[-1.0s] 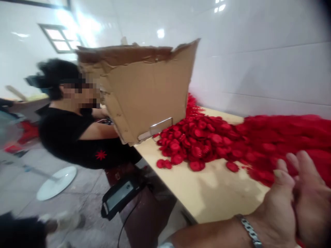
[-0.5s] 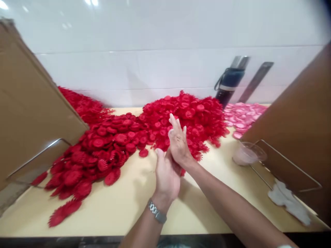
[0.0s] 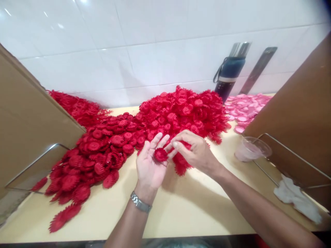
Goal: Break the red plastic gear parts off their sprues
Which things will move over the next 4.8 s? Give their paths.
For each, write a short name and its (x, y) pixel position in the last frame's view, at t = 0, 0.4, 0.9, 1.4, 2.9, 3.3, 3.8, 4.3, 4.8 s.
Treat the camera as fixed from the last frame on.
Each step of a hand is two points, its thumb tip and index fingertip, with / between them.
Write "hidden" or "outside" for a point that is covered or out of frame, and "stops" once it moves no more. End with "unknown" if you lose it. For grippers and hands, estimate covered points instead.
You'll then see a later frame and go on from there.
stack of red gear-shaped pieces: (160, 155) (169, 151) (175, 148) (168, 149) (174, 150) (176, 154) (175, 153) (174, 150) (179, 151)
left hand: (150, 140)/(162, 134) (161, 136)/(170, 131) (180, 147)/(180, 143) (175, 145)/(174, 152) (174, 144)/(171, 157) (176, 145)/(178, 158) (176, 144)/(180, 157) (182, 149)/(181, 151) (184, 150)/(186, 154)
right hand: (176, 140)/(172, 143) (171, 155)/(173, 150) (181, 145)/(177, 142) (181, 141)/(179, 142) (173, 152)/(175, 147) (177, 152)/(177, 151) (179, 149)/(178, 153) (193, 133)/(189, 133) (178, 148)/(177, 151)

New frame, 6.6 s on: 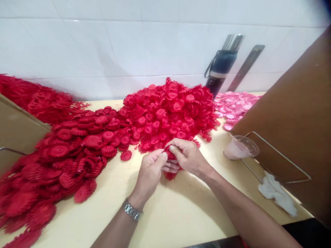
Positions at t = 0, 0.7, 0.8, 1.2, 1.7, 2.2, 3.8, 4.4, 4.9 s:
stack of red gear-shaped pieces: (169, 153) (161, 152) (160, 151) (153, 153) (162, 158) (163, 150) (160, 152) (150, 153) (156, 151)
left hand: (172, 153)/(174, 158) (167, 150)/(167, 153) (165, 149)/(164, 152) (160, 146)/(158, 153) (161, 147)/(159, 163) (167, 151)/(166, 151) (164, 151)/(158, 149) (159, 155)/(154, 145) (163, 151)/(162, 154)
right hand: (171, 148)/(166, 153) (184, 133)/(179, 130) (185, 133)/(179, 128) (176, 140)/(169, 138) (162, 156)/(165, 155) (169, 147)/(165, 147) (168, 150)/(170, 153) (181, 136)/(182, 140) (165, 149)/(166, 146)

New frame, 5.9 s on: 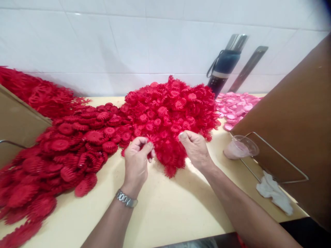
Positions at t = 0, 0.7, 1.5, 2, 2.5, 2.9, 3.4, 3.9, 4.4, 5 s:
stack of red gear-shaped pieces: (146, 146) (154, 149) (157, 149) (165, 149) (164, 147) (164, 151) (161, 149) (166, 152) (160, 149) (165, 151)
left hand: (157, 144)/(153, 145) (163, 147)/(163, 145) (161, 145)/(160, 143) (167, 148)/(170, 143) (165, 147)/(165, 141) (164, 147)/(166, 142) (162, 144)/(163, 140) (167, 149)/(168, 145) (161, 143)/(163, 141) (164, 148)/(165, 143)
right hand: (178, 134)/(188, 146) (172, 140)/(173, 141) (177, 136)/(177, 130) (167, 150)/(171, 149) (165, 149)/(165, 146) (170, 145)/(165, 147) (171, 141)/(171, 132) (170, 145)/(164, 146) (176, 137)/(173, 131) (171, 143)/(165, 146)

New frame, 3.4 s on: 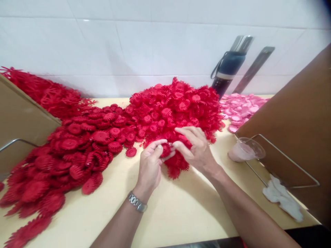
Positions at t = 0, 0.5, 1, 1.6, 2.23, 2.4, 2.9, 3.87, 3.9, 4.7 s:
stack of red gear-shaped pieces: (165, 149) (170, 153) (164, 149) (169, 152) (168, 151) (169, 153) (170, 152) (164, 149) (164, 149) (151, 144)
left hand: (166, 145)/(167, 141) (171, 150)/(172, 146) (165, 144)/(167, 142) (169, 149)/(170, 144) (168, 146)/(171, 143) (170, 148)/(174, 145) (167, 147)/(170, 146) (157, 145)/(162, 144) (157, 145)/(162, 144) (144, 139)/(144, 139)
right hand: (175, 142)/(175, 133) (174, 146)/(168, 147) (180, 138)/(177, 132) (175, 144)/(170, 147) (170, 149)/(170, 143) (169, 150)/(169, 149) (175, 148)/(167, 147) (179, 146)/(170, 138) (179, 146)/(170, 138) (189, 139)/(179, 136)

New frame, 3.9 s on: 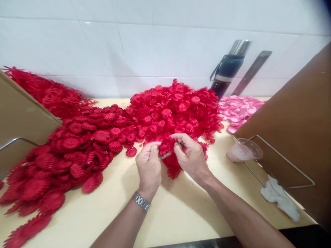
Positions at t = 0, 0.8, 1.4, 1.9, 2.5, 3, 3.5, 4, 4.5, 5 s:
stack of red gear-shaped pieces: (164, 148) (151, 143) (154, 142) (157, 153) (160, 148) hidden hidden hidden hidden (154, 140)
bunch of loose red gear-shaped pieces: (173, 165) (173, 165) (173, 165) (173, 165) (173, 165) (173, 165) (176, 143) (176, 104) (155, 103) hidden
left hand: (157, 144)/(162, 144) (145, 139)/(144, 138) (151, 141)/(152, 138) (164, 137)/(162, 146) (169, 141)/(164, 148) (159, 137)/(156, 131) (163, 138)/(162, 138) unknown
right hand: (179, 145)/(170, 138) (189, 139)/(179, 135) (180, 139)/(179, 139) (180, 138)/(176, 135) (188, 128)/(180, 126) (178, 152)/(176, 127) (175, 146)/(172, 144) (177, 104)/(177, 105) (143, 104)/(148, 96) (150, 91)/(151, 74)

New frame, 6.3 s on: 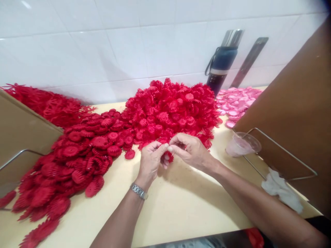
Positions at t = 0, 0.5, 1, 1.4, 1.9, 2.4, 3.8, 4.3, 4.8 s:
left hand: (169, 143)/(165, 152) (172, 145)/(168, 148) (167, 143)/(165, 150) (168, 143)/(167, 154) (173, 147)/(170, 153) (171, 146)/(171, 148) (172, 147)/(172, 155) (169, 145)/(165, 153) (169, 145)/(169, 155)
right hand: (168, 147)/(172, 150) (176, 141)/(177, 142) (186, 134)/(182, 131) (170, 151)/(174, 154) (188, 134)/(188, 137) (173, 147)/(174, 151) (177, 142)/(179, 146) (184, 133)/(182, 136) (172, 148)/(176, 151)

